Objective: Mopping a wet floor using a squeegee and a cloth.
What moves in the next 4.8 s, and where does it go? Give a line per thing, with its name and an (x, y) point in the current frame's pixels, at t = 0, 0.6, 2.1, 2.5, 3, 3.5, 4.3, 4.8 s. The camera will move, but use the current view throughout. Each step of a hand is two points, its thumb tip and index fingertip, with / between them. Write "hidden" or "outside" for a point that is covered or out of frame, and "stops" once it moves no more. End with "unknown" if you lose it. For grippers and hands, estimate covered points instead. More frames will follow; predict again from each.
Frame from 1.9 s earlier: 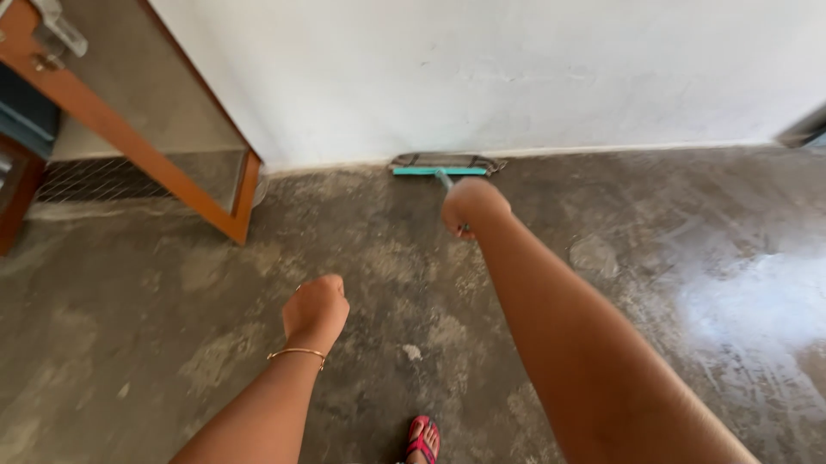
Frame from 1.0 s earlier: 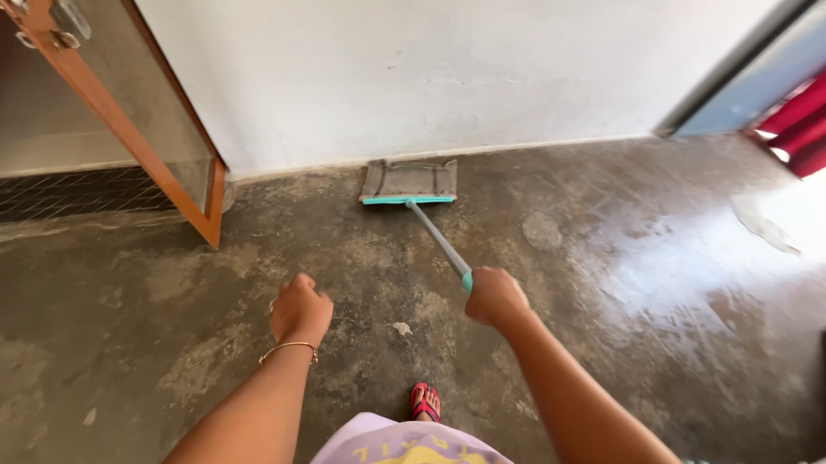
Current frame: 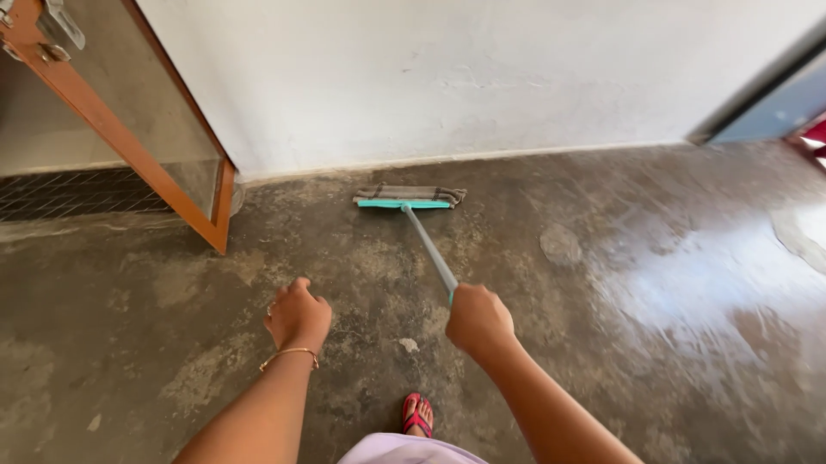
teal squeegee mop with grey handle and cloth: (405, 205) (416, 156) (340, 277) (359, 196) (377, 159) (333, 196) (198, 367) (245, 261)
left hand: (315, 299)/(306, 284) (315, 264)/(301, 252) (298, 329)/(301, 319) (297, 285)/(296, 277) (287, 291)/(280, 284) (217, 317)/(215, 305) (215, 355)/(222, 338) (210, 327)/(213, 313)
right hand: (464, 322)/(461, 312) (422, 195)/(428, 192) (475, 419)/(457, 370) (435, 283)/(430, 273) (397, 218)/(397, 215) (422, 308)/(410, 288) outside/(336, 423) (352, 344)/(342, 326)

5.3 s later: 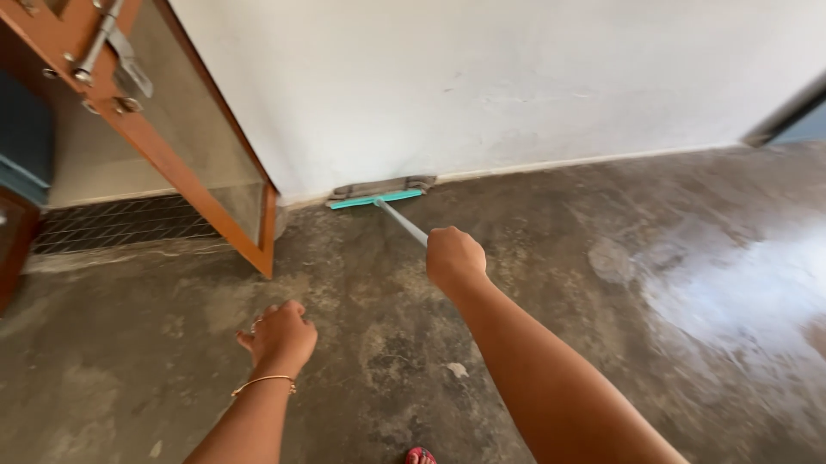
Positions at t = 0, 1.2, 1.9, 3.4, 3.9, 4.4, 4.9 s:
teal squeegee mop with grey handle and cloth: (378, 200) (245, 420) (270, 296) outside (83, 381) (188, 255) (211, 233)
left hand: (302, 324)/(299, 312) outside/(209, 456) (183, 427)/(192, 411) outside (45, 442)/(64, 425) (68, 383)/(79, 372) (61, 399)/(70, 381)
right hand: (442, 263)/(438, 255) outside (343, 406)/(347, 395) outside outside (237, 359)/(245, 337) (269, 397)/(289, 337)

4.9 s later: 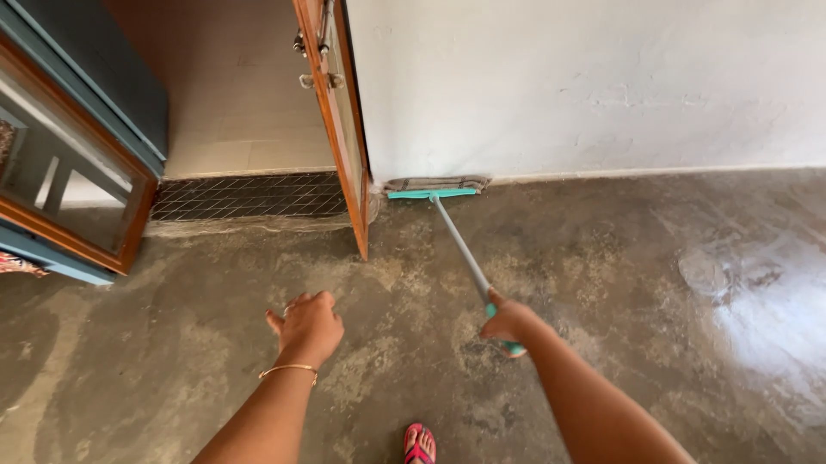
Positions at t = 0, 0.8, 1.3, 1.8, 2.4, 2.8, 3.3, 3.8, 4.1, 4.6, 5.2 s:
teal squeegee mop with grey handle and cloth: (434, 195) (355, 359) (371, 310) (396, 246) (415, 220) (381, 298) (324, 429) (365, 338) (395, 264) (393, 218) (331, 303)
left hand: (330, 318)/(328, 306) (319, 409)/(323, 392) (304, 394)/(309, 376) (345, 326)/(346, 316) (374, 296)/(374, 284) (318, 320)/(322, 305) (311, 380)/(326, 364) (309, 370)/(319, 358) (310, 330)/(316, 319) (291, 286)/(298, 276) (299, 322)/(312, 318)
right hand: (488, 336)/(490, 290) outside outside/(470, 458) (460, 349)/(464, 338) (501, 364)/(498, 343) (506, 421)/(512, 399) outside outside (419, 403)/(426, 391) (434, 358)/(442, 347) outside

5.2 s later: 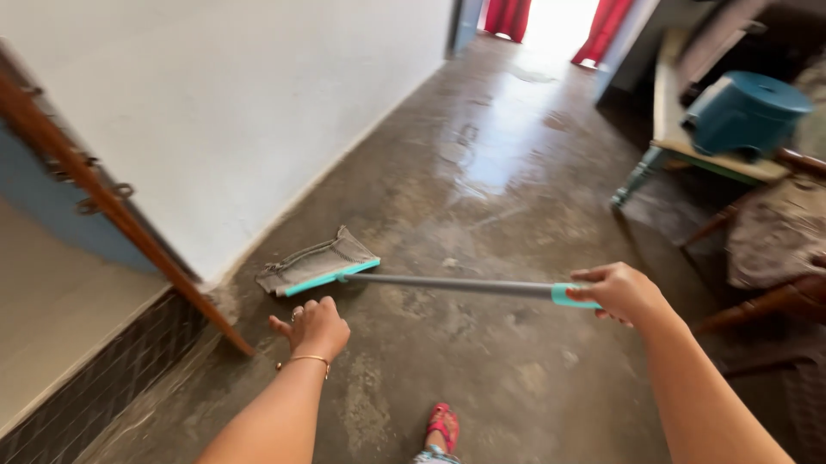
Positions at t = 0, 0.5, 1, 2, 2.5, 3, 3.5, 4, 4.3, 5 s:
teal squeegee mop with grey handle and cloth: (339, 276) (354, 253) (376, 184) (338, 218) (372, 267) (385, 222) (380, 166) (392, 169) (422, 183) (426, 242)
left hand: (328, 321)/(330, 315) (354, 300)/(353, 295) (334, 234)/(331, 231) (326, 238)/(328, 231) (383, 294)/(386, 287) (403, 277)/(404, 265) (429, 236)/(430, 257) (463, 235)/(442, 237) (492, 260)/(477, 270) (372, 276)/(362, 263)
right hand: (564, 292)/(571, 274) (497, 303)/(507, 292) (486, 170)/(487, 173) (497, 284)/(512, 290) (542, 412)/(552, 421) (504, 317)/(514, 325) (437, 244)/(447, 253) (468, 235)/(475, 239) (499, 269)/(510, 274) (432, 367)/(454, 365)

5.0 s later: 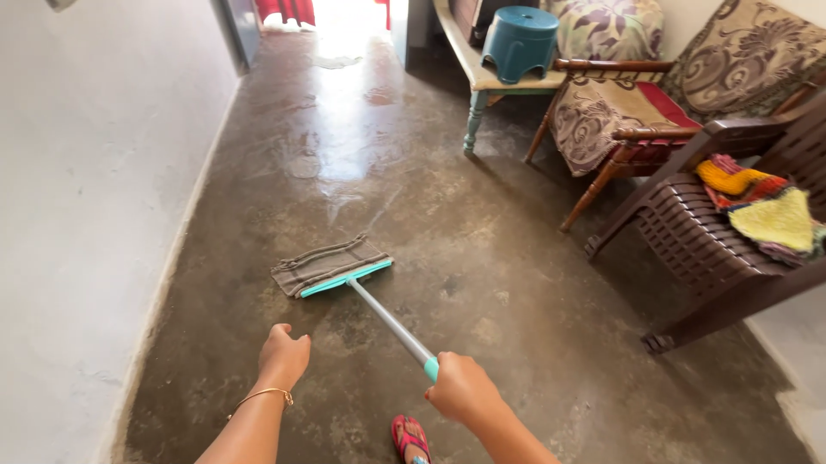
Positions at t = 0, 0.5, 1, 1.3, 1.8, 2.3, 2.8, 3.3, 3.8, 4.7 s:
teal squeegee mop with grey handle and cloth: (350, 278) (322, 199) (318, 160) (321, 166) (309, 243) (308, 292) (326, 256) (362, 214) (367, 211) (317, 395)
left hand: (305, 337)/(285, 328) (257, 265)/(244, 259) (258, 266)/(249, 260) (268, 266)/(261, 261) (281, 323)/(273, 313) (305, 358)/(270, 334) (296, 298)/(272, 278) (384, 189)/(356, 161) (375, 167)/(369, 177) (391, 312)/(384, 308)
right hand: (424, 396)/(441, 379) (405, 250)/(406, 247) (386, 189)/(391, 191) (396, 235)/(399, 228) (411, 289)/(405, 258) (427, 319)/(420, 300) (391, 237)/(387, 235) (323, 91)/(350, 102) (351, 73)/(368, 97) (343, 286)/(374, 315)

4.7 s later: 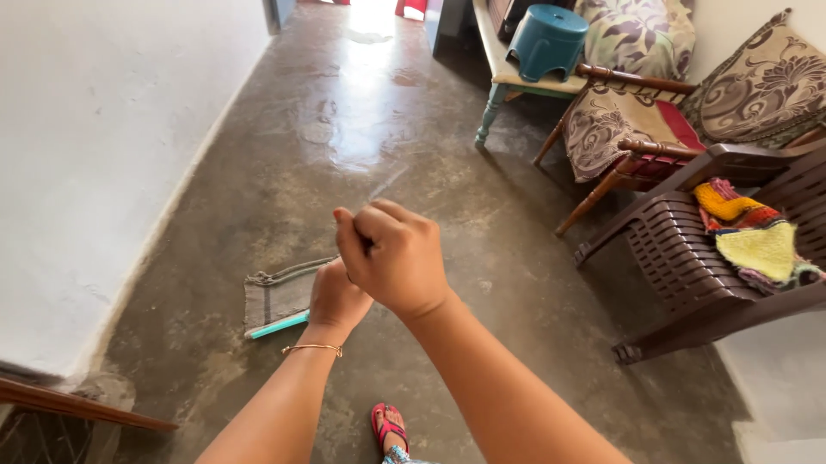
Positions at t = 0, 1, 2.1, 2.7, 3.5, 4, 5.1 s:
teal squeegee mop with grey handle and cloth: (305, 316) (296, 156) (268, 271) (262, 301) (235, 161) (242, 178) (306, 304)
left hand: (383, 264)/(377, 262) (335, 211)/(332, 210) (340, 235)/(330, 244) (389, 294)/(386, 291) (264, 203)/(270, 209) (288, 261)/(288, 243) (378, 305)/(377, 307)
right hand: (344, 208)/(368, 239) (331, 189)/(345, 197) (314, 188)/(335, 213) (414, 252)/(414, 266) (274, 194)/(284, 191) (303, 244)/(307, 236) (391, 328)/(392, 326)

